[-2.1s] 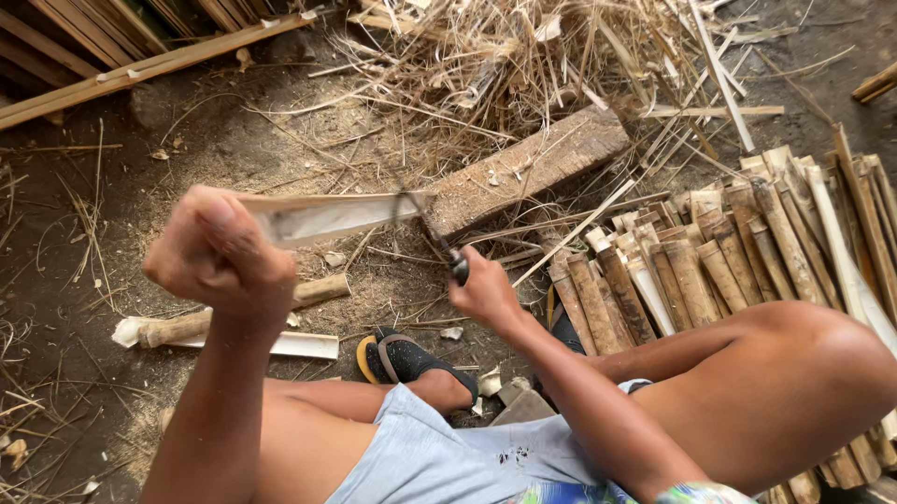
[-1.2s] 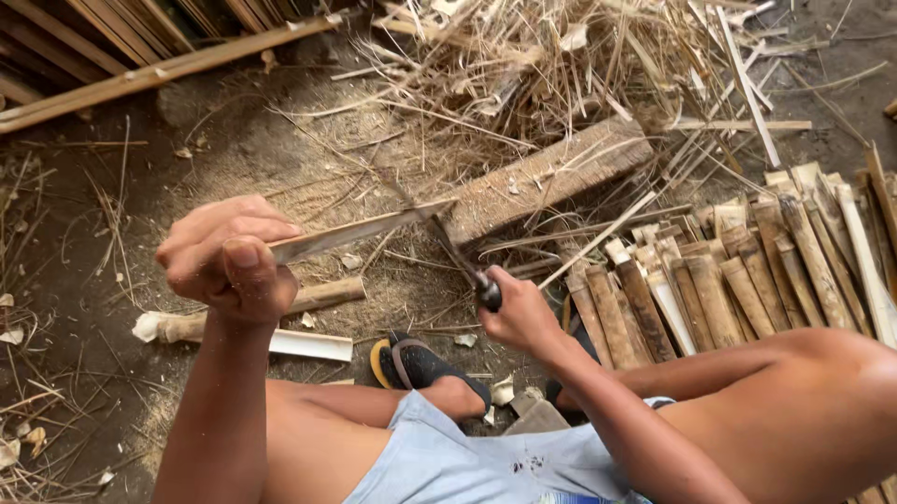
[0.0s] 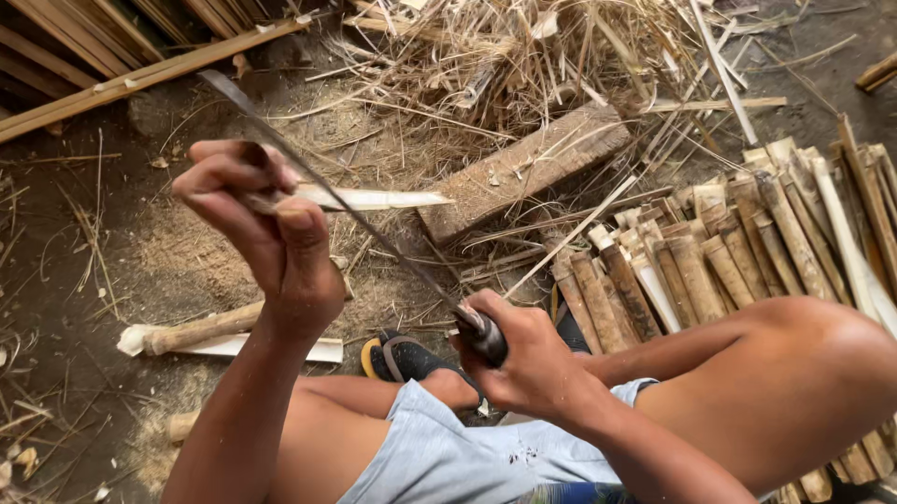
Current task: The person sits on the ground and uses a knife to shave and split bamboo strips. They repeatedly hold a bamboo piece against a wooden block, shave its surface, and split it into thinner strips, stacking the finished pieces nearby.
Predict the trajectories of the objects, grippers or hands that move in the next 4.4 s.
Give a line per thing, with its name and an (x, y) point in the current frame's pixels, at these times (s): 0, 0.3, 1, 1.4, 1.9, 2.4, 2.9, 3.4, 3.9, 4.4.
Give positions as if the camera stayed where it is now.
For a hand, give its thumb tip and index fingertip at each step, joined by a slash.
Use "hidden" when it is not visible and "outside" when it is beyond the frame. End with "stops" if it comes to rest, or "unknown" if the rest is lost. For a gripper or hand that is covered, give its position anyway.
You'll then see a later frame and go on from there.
long knife with dark blade: (385, 245) (465, 224) (437, 219) (409, 213) (447, 218) (485, 230) (494, 225) (363, 227) (431, 228) (462, 221)
wide split bamboo slat: (350, 199) (333, 200) (316, 190) (316, 191) (292, 180) (352, 248) (338, 135) (379, 188) (343, 201) (327, 193)
left hand: (289, 194)/(261, 185) (286, 185)/(256, 156) (269, 150)/(242, 162) (268, 149)/(239, 175) (202, 121)/(195, 159) (324, 180)/(384, 214) (406, 148)/(410, 134) (206, 193)/(248, 203) (167, 207)/(224, 221) (144, 174)/(202, 186)
right hand: (472, 338)/(475, 317) (494, 271)/(497, 270) (479, 301)/(484, 291) (454, 309)/(464, 297) (485, 270)/(489, 258) (495, 281)/(505, 280) (499, 281)/(507, 279) (433, 300)/(439, 281) (454, 280)/(458, 267) (469, 262)/(474, 252)

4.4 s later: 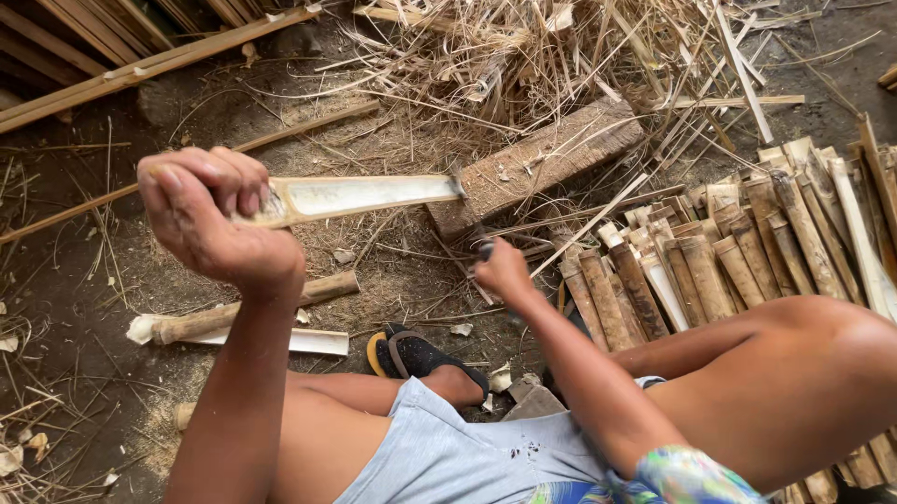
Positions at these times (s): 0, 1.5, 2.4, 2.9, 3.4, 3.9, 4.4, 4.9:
long knife with dark blade: (471, 221) (409, 223) (480, 209) (490, 209) (808, 177) (833, 324) (637, 211) (702, 174)
wide split bamboo slat: (343, 196) (354, 159) (324, 145) (330, 132) (584, 99) (842, 285) stops
handful of bamboo shavings: hidden hidden hidden hidden hidden (559, 225) (579, 209) (568, 77)
left hand: (160, 173)/(216, 186) (303, 124)/(268, 136) (268, 68)/(240, 96) (323, 56)/(284, 52) (573, 91)/(569, 94) (708, 259)/(706, 242) (602, 248)/(589, 219) (581, 74)/(587, 59)
right hand: (478, 263)/(483, 252) (465, 316)/(473, 301) (494, 272)/(500, 274) (516, 265)/(521, 266) (822, 296)/(844, 293) (771, 378)/(785, 392) (635, 275)/(646, 273) (666, 257)/(677, 263)

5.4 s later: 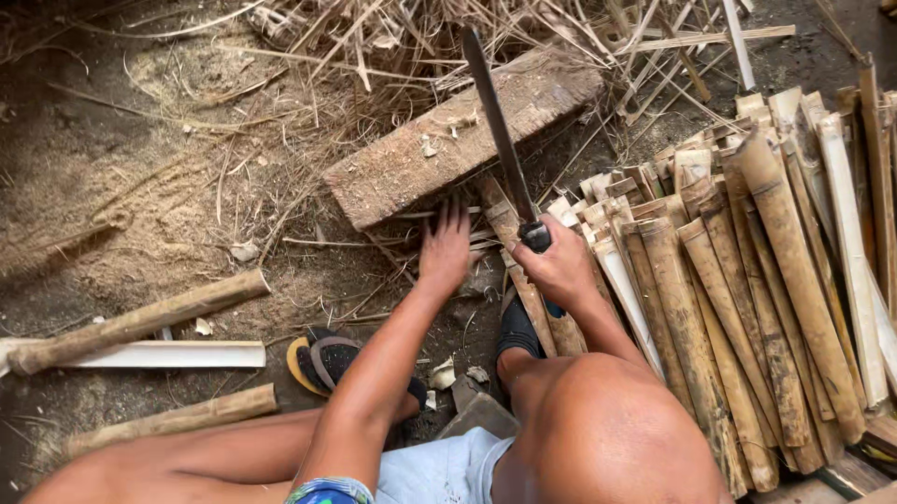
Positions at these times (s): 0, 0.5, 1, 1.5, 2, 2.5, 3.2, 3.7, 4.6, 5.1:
long knife with dark blade: (507, 157) (475, 158) (423, 153) (216, 307) (306, 247) (366, 221) (361, 201) (114, 284) (125, 336) (160, 356)
split bamboo piece with jagged white end: (140, 322) (140, 322) (140, 322) (131, 322) (2, 215) (189, 227) (228, 199) (322, 239) (322, 239) (343, 213)
left hand: (481, 251)/(471, 198) (406, 254)/(416, 239) (266, 165)/(272, 163) (228, 315)/(227, 293) outside (96, 227)/(103, 222) (240, 233)/(195, 203) (347, 299)/(312, 261) (352, 282)/(303, 265) (342, 244)/(314, 237)
right hand: (515, 241)/(525, 238) (492, 245)/(507, 236) (461, 262)/(486, 249) (285, 346)/(311, 328) (334, 319)/(351, 298) (384, 283)/(400, 268) (377, 283)/(396, 265) outside/(284, 452) outside outside

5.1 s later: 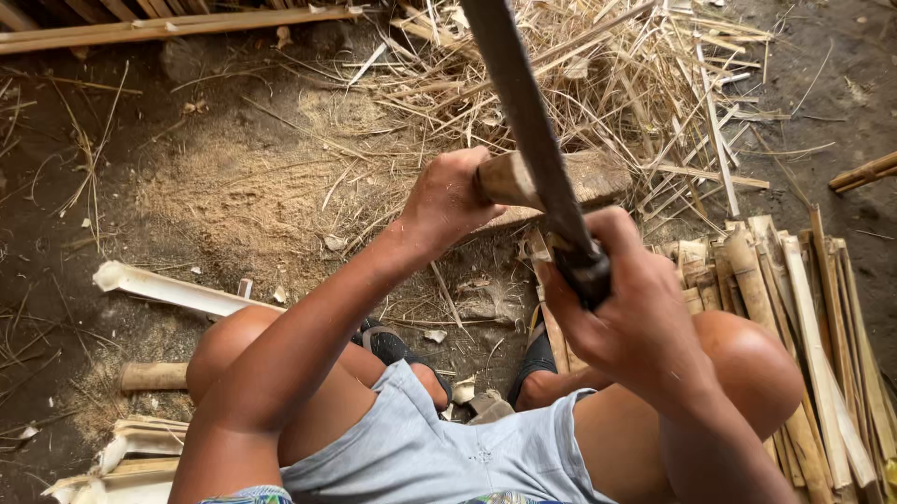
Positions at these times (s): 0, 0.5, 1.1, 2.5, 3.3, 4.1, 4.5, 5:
long knife with dark blade: (535, 140) (563, 124) (524, 117) (474, 211) (468, 218) (478, 188) (474, 189) (460, 227)
split bamboo piece with jagged white end: (498, 179) (516, 167) (497, 154) (555, 138) (555, 101) (406, 94) (399, 109) (374, 136)
thin forked bamboo offcut: hidden hidden hidden hidden (570, 126) (502, 104) (496, 111) (453, 155)
left hand: (500, 193)/(489, 181) (502, 194)/(494, 176) (478, 97)/(430, 126) (487, 118)/(475, 104) (495, 77)/(510, 57) (395, 21)/(420, 51) (381, 42)/(405, 39) (364, 63)/(387, 82)
right hand: (542, 273)/(576, 253) (566, 259)/(599, 245) (543, 226)/(569, 207) (493, 263)/(503, 244) (480, 260)/(492, 252) (475, 231)/(489, 227) (468, 244)/(481, 234) (457, 263)/(469, 258)

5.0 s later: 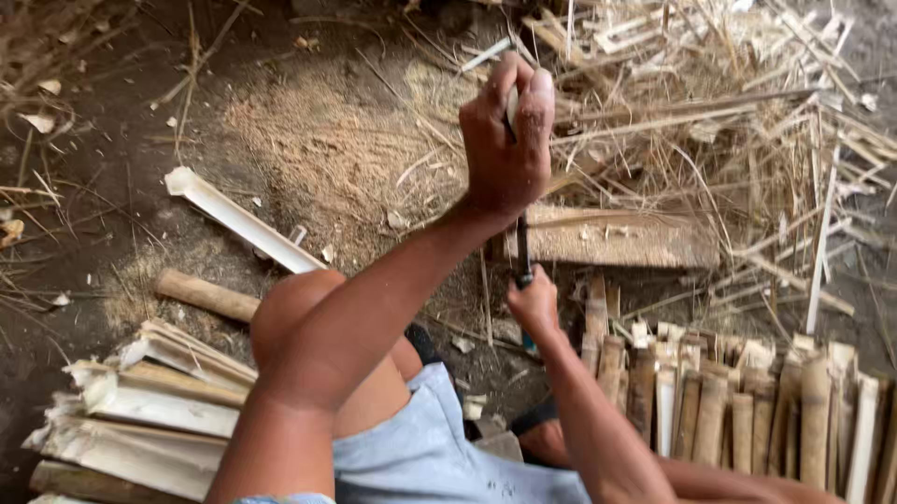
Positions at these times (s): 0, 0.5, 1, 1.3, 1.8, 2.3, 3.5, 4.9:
long knife with dark blade: (523, 245) (519, 263) (555, 251) (617, 240) (567, 255) (517, 220) (555, 237) (568, 233)
split bamboo piece with jagged white end: (512, 147) (537, 154) (511, 152) (551, 173) (542, 204) (549, 210) (555, 217) (595, 206)
thin forked bamboo offcut: (563, 182) (683, 205) (781, 186) (765, 225) (847, 269) stops
left hand: (538, 76)/(541, 97) (578, 84)/(574, 112) (530, 89)/(539, 103) (551, 94)/(560, 112) (541, 158)/(513, 182) (534, 170)/(508, 195) (551, 194)/(507, 216) (590, 177)/(557, 171)
right hand: (509, 279)/(521, 278) (514, 278)/(528, 274) (578, 309)/(588, 286) (610, 304)/(616, 301) (551, 321)/(561, 328) (537, 330)/(551, 323) (561, 341)/(578, 344) (559, 343)/(567, 337)

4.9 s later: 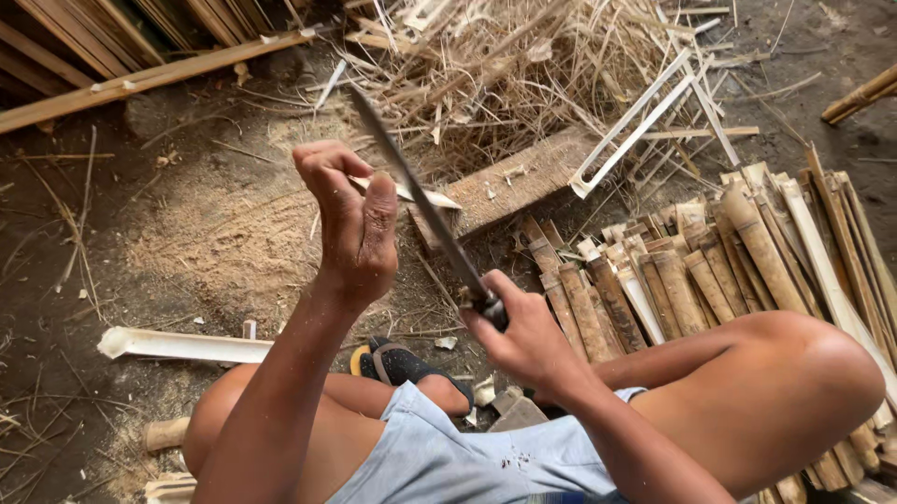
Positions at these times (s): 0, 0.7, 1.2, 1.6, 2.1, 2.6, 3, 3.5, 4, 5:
long knife with dark blade: (432, 217) (475, 229) (425, 198) (475, 218) (484, 230) (487, 239) (461, 254) (463, 237) (479, 231) (464, 224)
split bamboo piece with jagged white end: (406, 193) (370, 177) (387, 179) (369, 166) (379, 203) (359, 145) (369, 194) (359, 213) (377, 222) (357, 175)
left hand: (382, 173)/(357, 181) (314, 137)/(298, 151) (361, 149)/(336, 161) (315, 124)/(301, 142) (275, 132)/(330, 153) (403, 180)/(408, 154) (330, 158)/(332, 160) (264, 178)/(314, 182) (292, 209)/(348, 218) (342, 152)/(315, 155)
right hand: (475, 317)/(484, 306) (484, 272)/(496, 261) (451, 287)/(459, 284) (484, 266)/(491, 261) (492, 280)/(503, 279) (492, 302)/(505, 291) (464, 297)/(480, 289) (476, 279)/(487, 270) (496, 269)/(500, 265) (482, 278)/(487, 276)

